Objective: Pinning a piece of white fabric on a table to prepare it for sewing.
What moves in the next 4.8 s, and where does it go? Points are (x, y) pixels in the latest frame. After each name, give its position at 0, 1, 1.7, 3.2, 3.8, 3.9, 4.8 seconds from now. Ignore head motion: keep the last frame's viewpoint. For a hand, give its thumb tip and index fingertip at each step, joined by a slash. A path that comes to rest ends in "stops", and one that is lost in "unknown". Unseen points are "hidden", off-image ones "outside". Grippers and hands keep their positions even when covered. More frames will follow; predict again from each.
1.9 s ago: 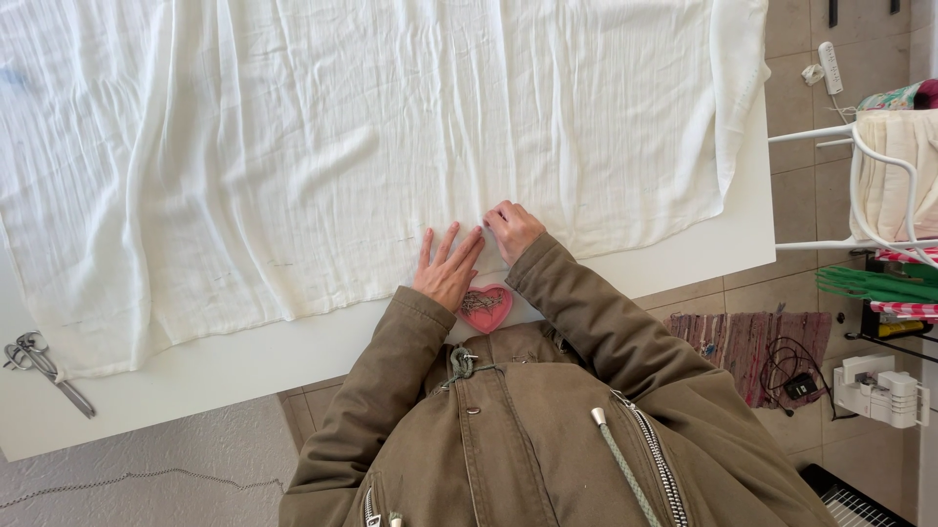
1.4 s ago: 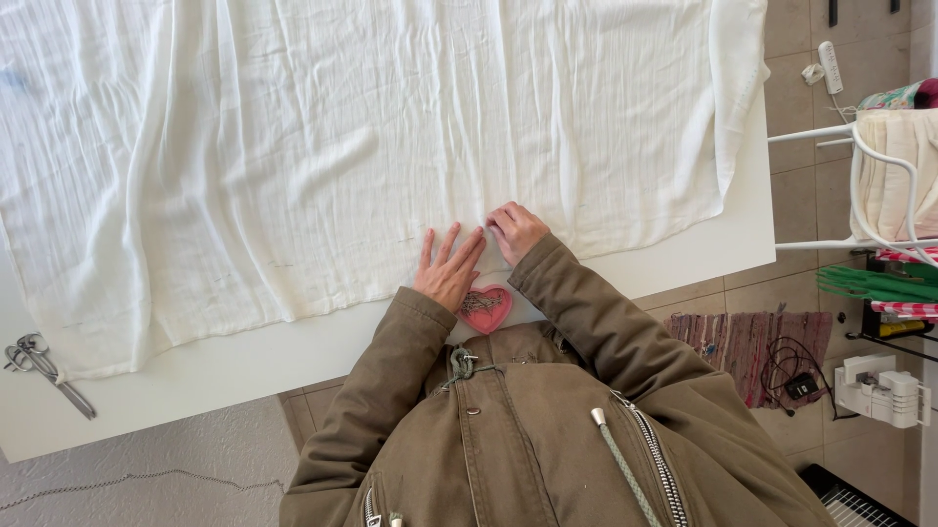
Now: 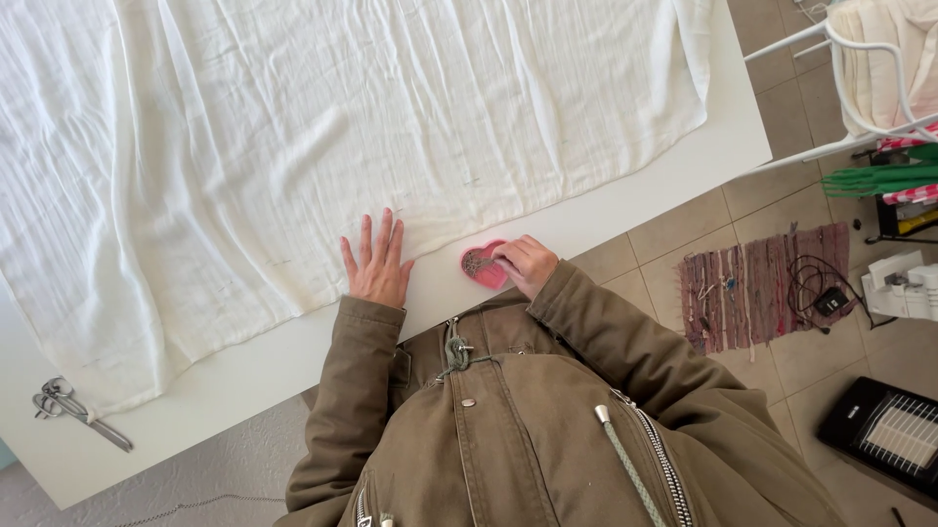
white fabric: (330, 146) (365, 120) (299, 152) (327, 164) stops
metal sewing pin: (494, 259) hidden hidden hidden (457, 200) (457, 198) (449, 201)
left hand: (410, 264)/(398, 222) (320, 280)/(283, 245) (298, 291)/(257, 256) (343, 277)/(287, 236) (451, 260)/(432, 215) (451, 261)/(432, 215) (457, 256)/(438, 213)
right hand: (499, 259)/(498, 252) (630, 145)/(633, 142) (592, 48)/(591, 39) (612, 154)/(611, 124) (456, 199)/(454, 196) stops

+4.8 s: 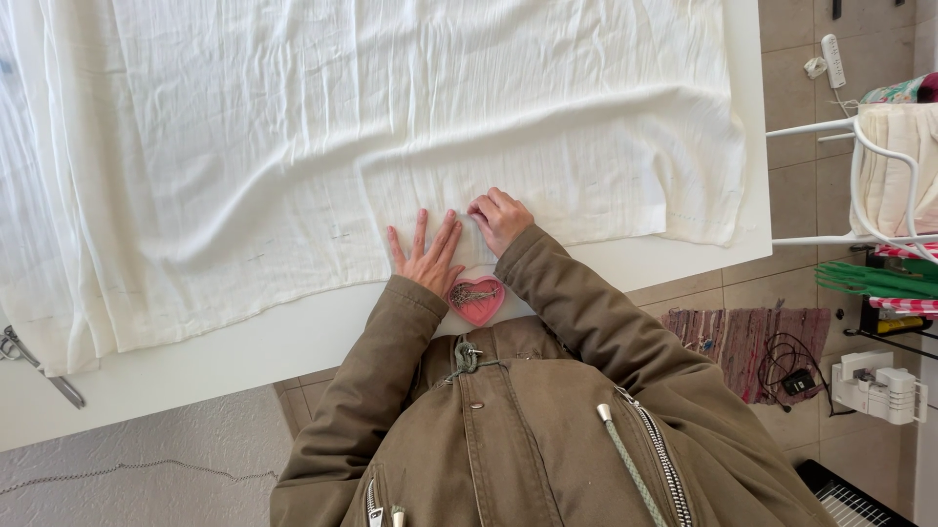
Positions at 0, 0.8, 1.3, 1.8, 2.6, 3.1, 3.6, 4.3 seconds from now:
white fabric: (366, 152) (371, 164) (382, 169) (399, 164) (370, 153) (354, 164) (368, 169) (380, 164)
left hand: (463, 268)/(457, 222) (287, 310)/(250, 286) (253, 334)/(216, 315) (256, 329)/(212, 310) (382, 305)/(371, 272) (348, 296)/(328, 259) (346, 276)/(319, 228) (331, 294)/(290, 255)
right hand: (473, 213)/(475, 211) (631, 189)/(656, 153) (666, 192)/(698, 155) (709, 191)/(727, 160) (488, 168)/(480, 115) (526, 199)/(524, 144) (536, 272)/(526, 232) (618, 239)/(629, 196)

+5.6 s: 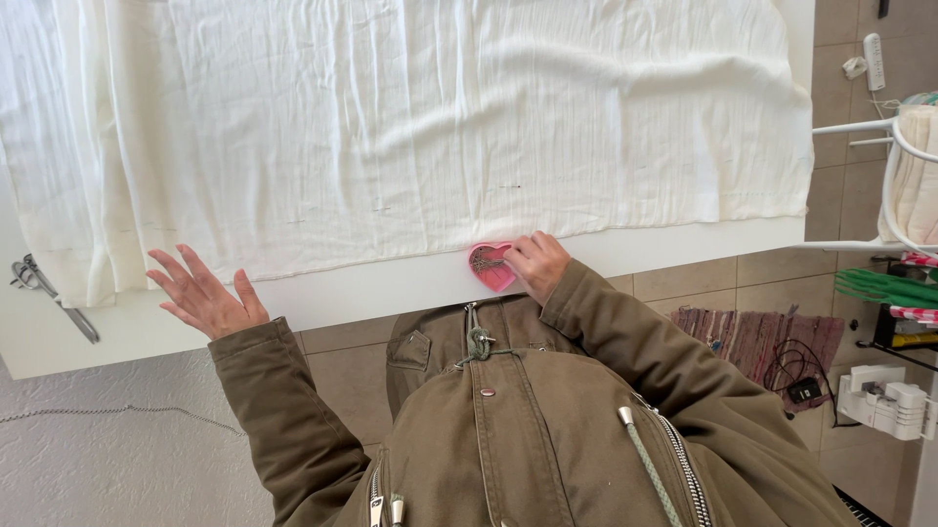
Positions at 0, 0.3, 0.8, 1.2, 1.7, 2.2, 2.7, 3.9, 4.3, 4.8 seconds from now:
white fabric: (403, 132) (403, 132) (403, 132) (403, 132) (421, 114) (398, 117) (420, 116) stops
metal sewing pin: hidden (491, 274) (497, 283) (507, 271) (519, 238) (529, 211) (537, 189) stops
left hand: (237, 270)/(181, 248) (423, 280)/(422, 263) (485, 294)/(486, 287) (487, 284)/(486, 276) (322, 215)/(276, 160) (311, 210)/(272, 158) (511, 245)/(518, 195) (509, 244)/(521, 199) stops
right hand: (515, 261)/(515, 257) (501, 278)/(500, 272) (503, 290)/(500, 283) (504, 281)/(506, 273) (690, 210)/(695, 204) (683, 197)/(689, 193) (535, 193)/(533, 187) (536, 194)/(539, 188) stops

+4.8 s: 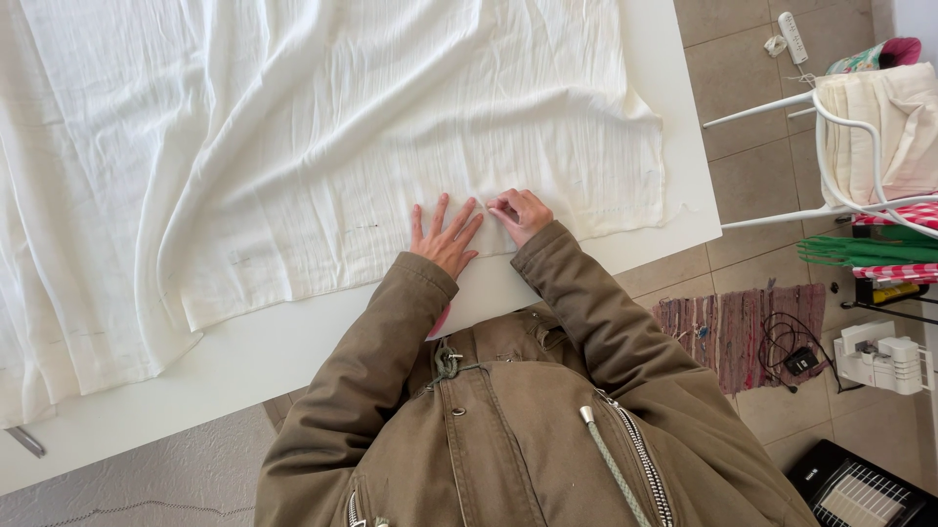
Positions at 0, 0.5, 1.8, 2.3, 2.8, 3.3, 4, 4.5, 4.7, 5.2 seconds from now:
white fabric: (315, 161) (315, 161) (315, 161) (315, 161) (315, 161) (315, 161) (315, 161) (315, 161) (315, 161) (239, 166)
pink heart-shaped pin box: (440, 318) (440, 318) (451, 293) (348, 318) stops
metal sewing pin: (485, 205) (407, 191) stops
metal sewing pin: hidden hidden (471, 269) (524, 318) (552, 256) (578, 197) (512, 188) (509, 191) (505, 193) (512, 179)
left hand: (476, 254)/(480, 213) (397, 268)/(384, 224) (435, 289)/(433, 282) outside (536, 509)/(565, 496) (435, 232)/(400, 190) (511, 245)/(503, 198) (511, 245)/(500, 200) (509, 243)/(502, 201) (439, 272)/(403, 228)
right hand: (491, 209)/(497, 201) (452, 285)/(450, 283) (478, 278)/(469, 259) (529, 311)/(526, 304) (546, 274)/(545, 268) (576, 199)/(580, 193) (515, 194)/(513, 190) (512, 192)/(512, 189) (508, 195)/(507, 190) (438, 224)/(439, 216)

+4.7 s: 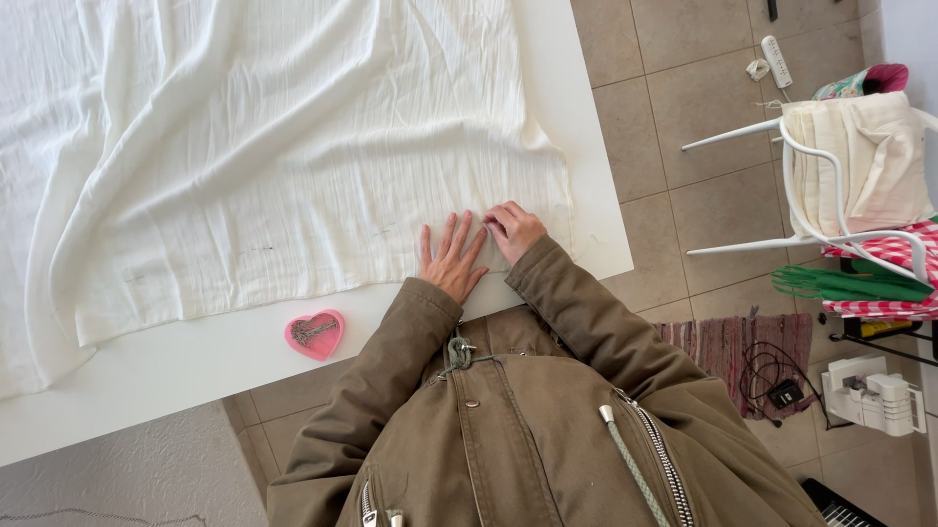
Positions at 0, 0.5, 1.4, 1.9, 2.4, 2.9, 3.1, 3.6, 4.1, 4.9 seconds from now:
white fabric: (264, 161) (238, 172) (274, 145) stops
pink heart-shaped pin box: (315, 334) (315, 334) (298, 314) (309, 313) stops
metal sewing pin: (484, 221) (490, 208) (501, 184) (501, 184) (501, 184) (501, 184) (501, 184) hidden hidden hidden
metal sewing pin: hidden hidden hidden (342, 291) (343, 288) (341, 287) (358, 274) (585, 201) (553, 195) (546, 197)
left hand: (487, 269)/(482, 228) (414, 292)/(381, 248) (346, 324)/(296, 287) (336, 300)/(331, 294) (335, 298)/(332, 291) (333, 296)/(329, 293) (330, 299)/(326, 297) (430, 301)/(430, 274) (544, 244)/(548, 199) (534, 239)/(534, 199)
right hand: (488, 223)/(487, 217) (415, 247)/(415, 239) (343, 290)/(343, 285) (351, 295)/(346, 285) (353, 290)/(338, 273) (353, 282)/(343, 271) (371, 276)/(361, 271) (585, 203)/(582, 198) (561, 199)/(557, 193) (550, 202)/(549, 196)

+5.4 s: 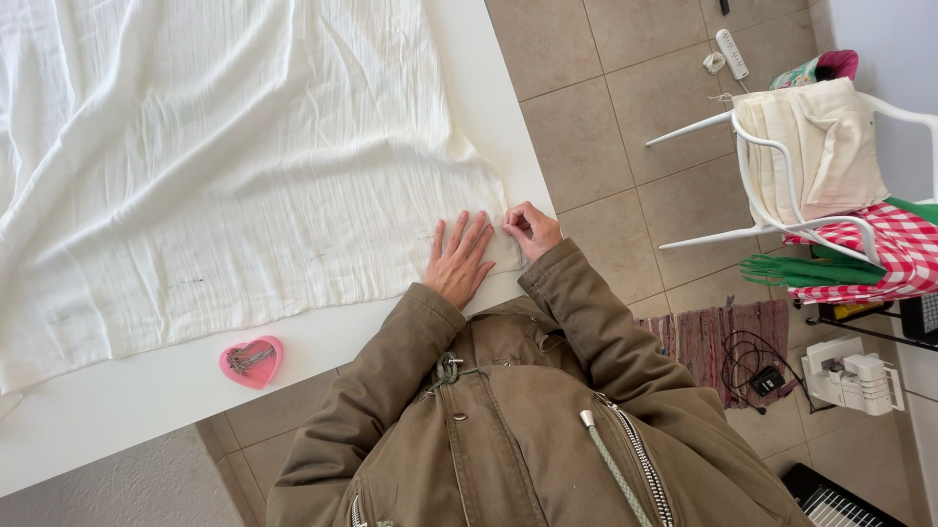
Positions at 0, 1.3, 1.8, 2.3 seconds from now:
pink heart-shaped pin box: (252, 362) (243, 381) (223, 431) outside
left hand: (493, 263)/(489, 226) (314, 340)/(231, 329) (300, 353)/(227, 360) (338, 518)/outside
right hand: (504, 225)/(512, 220) (399, 291)/(382, 279) (348, 312)/(325, 308) (206, 383)/(150, 385)

